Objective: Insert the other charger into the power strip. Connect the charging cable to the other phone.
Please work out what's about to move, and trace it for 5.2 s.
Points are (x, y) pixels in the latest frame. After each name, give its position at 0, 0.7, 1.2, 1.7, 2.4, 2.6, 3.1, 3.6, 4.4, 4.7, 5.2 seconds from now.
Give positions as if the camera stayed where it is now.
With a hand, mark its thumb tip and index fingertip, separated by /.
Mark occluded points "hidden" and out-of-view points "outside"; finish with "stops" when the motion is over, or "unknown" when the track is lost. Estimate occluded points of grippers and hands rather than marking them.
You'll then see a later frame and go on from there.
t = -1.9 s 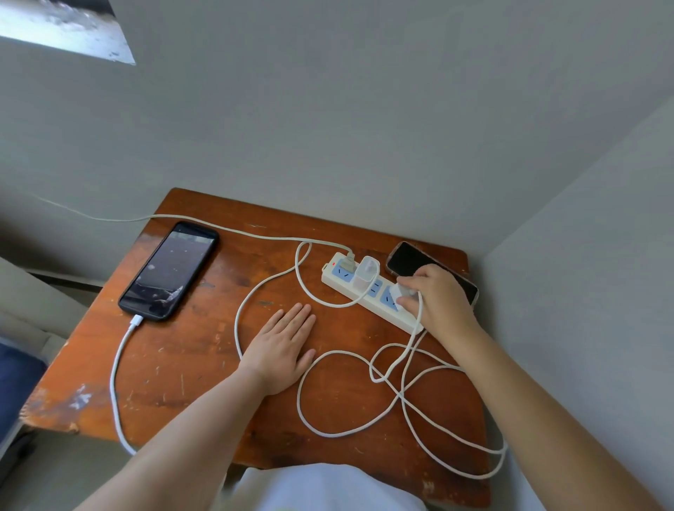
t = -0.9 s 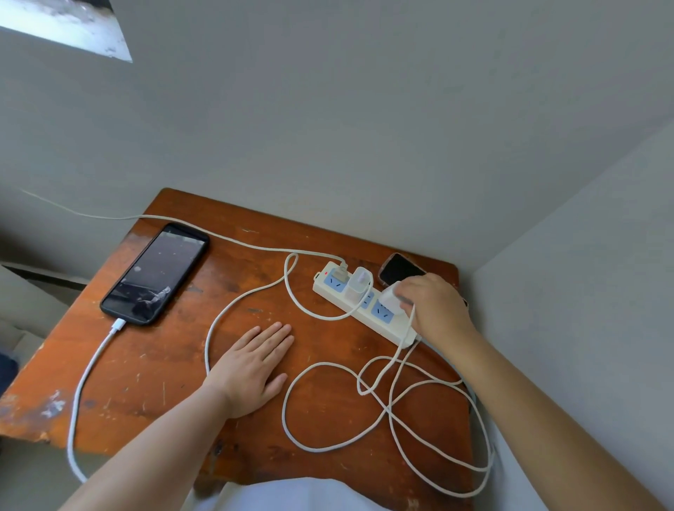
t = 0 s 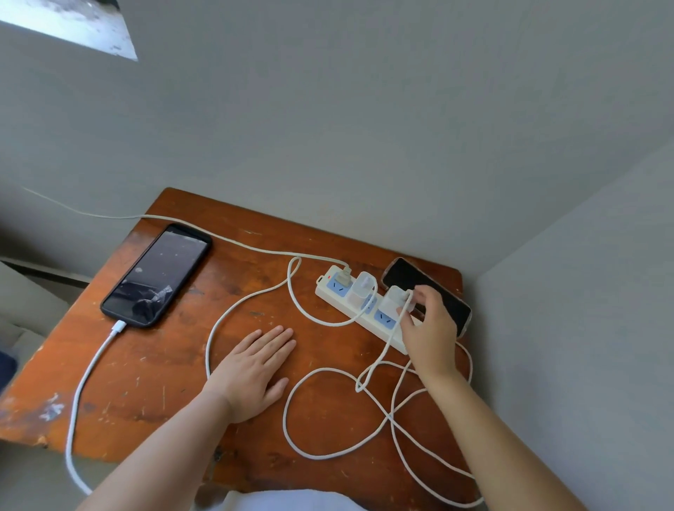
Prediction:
white charging cable: (389, 415) (389, 415) (389, 415) (389, 415) (389, 415) (389, 415) (389, 415) (380, 435) (311, 444) (311, 422) (302, 407)
left hand: (292, 372)/(299, 330) (293, 372)/(297, 328) (293, 374)/(298, 329) (294, 375)/(299, 331) (292, 373)/(298, 330) (293, 373)/(299, 330) (293, 373)/(299, 331) (294, 373)/(299, 333) (310, 445)/(330, 414) (309, 410)/(320, 401) (300, 392)/(317, 376)
right hand: (398, 309)/(412, 286) (371, 324)/(395, 281) (375, 319)/(397, 283) (374, 324)/(393, 285) (376, 322)/(400, 288) (375, 323)/(396, 286) (388, 331)/(398, 294) (386, 472)/(386, 458) (318, 444)/(321, 433) (372, 477)/(384, 461) (468, 450)/(479, 432)

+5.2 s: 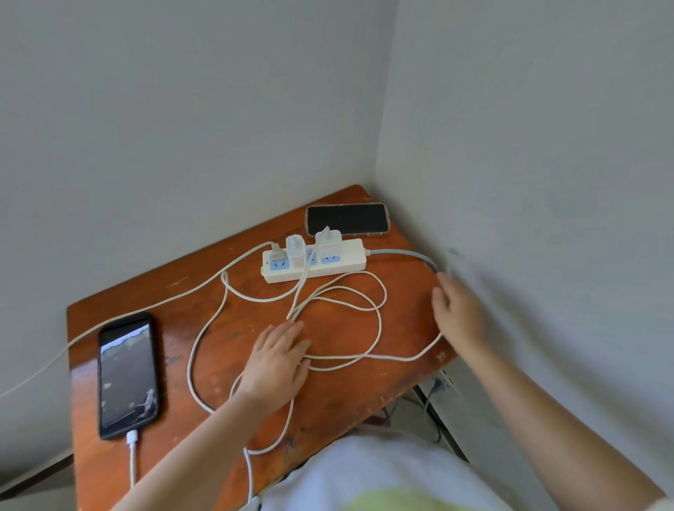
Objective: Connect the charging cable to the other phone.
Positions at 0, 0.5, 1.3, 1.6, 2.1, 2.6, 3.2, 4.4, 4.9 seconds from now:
white charging cable: (318, 359) (333, 371) (385, 345) (393, 329) (408, 274) (368, 316) (372, 322) (334, 347) (332, 346)
smartphone in clear case: (348, 219) (348, 219) (359, 221) (357, 222) (347, 192) (302, 226) (320, 222) (281, 280) (241, 354)
left hand: (310, 353)/(313, 334) (328, 335)/(333, 318) (363, 240)/(362, 199) (364, 243)/(369, 205) (343, 229)/(350, 167) (312, 253)/(307, 188) (323, 254)/(326, 192) (273, 333)/(299, 267) (241, 378)/(282, 338)
right hand: (438, 290)/(437, 274) (393, 344)/(404, 344) (416, 244)/(408, 245) (426, 230)/(417, 228) (415, 175)/(402, 175) (373, 220)/(369, 220) (385, 224)/(377, 229) (355, 308)/(356, 311) (303, 430)/(310, 427)

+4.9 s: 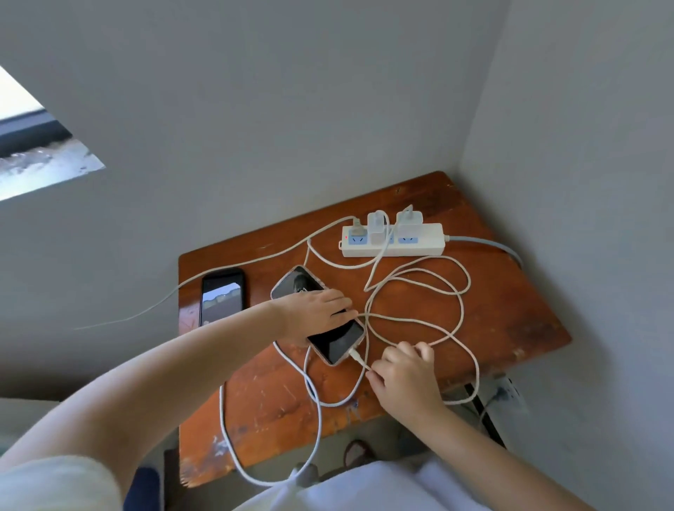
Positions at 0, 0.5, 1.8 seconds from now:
white charging cable: (405, 320) (409, 346) (409, 340)
smartphone in clear case: (318, 315) (339, 310) (337, 309)
left hand: (316, 336)/(356, 307) (327, 327)/(370, 311) (307, 354)/(289, 323)
right hand: (370, 394)/(377, 391) (358, 383)/(366, 389) (358, 377)/(371, 361)

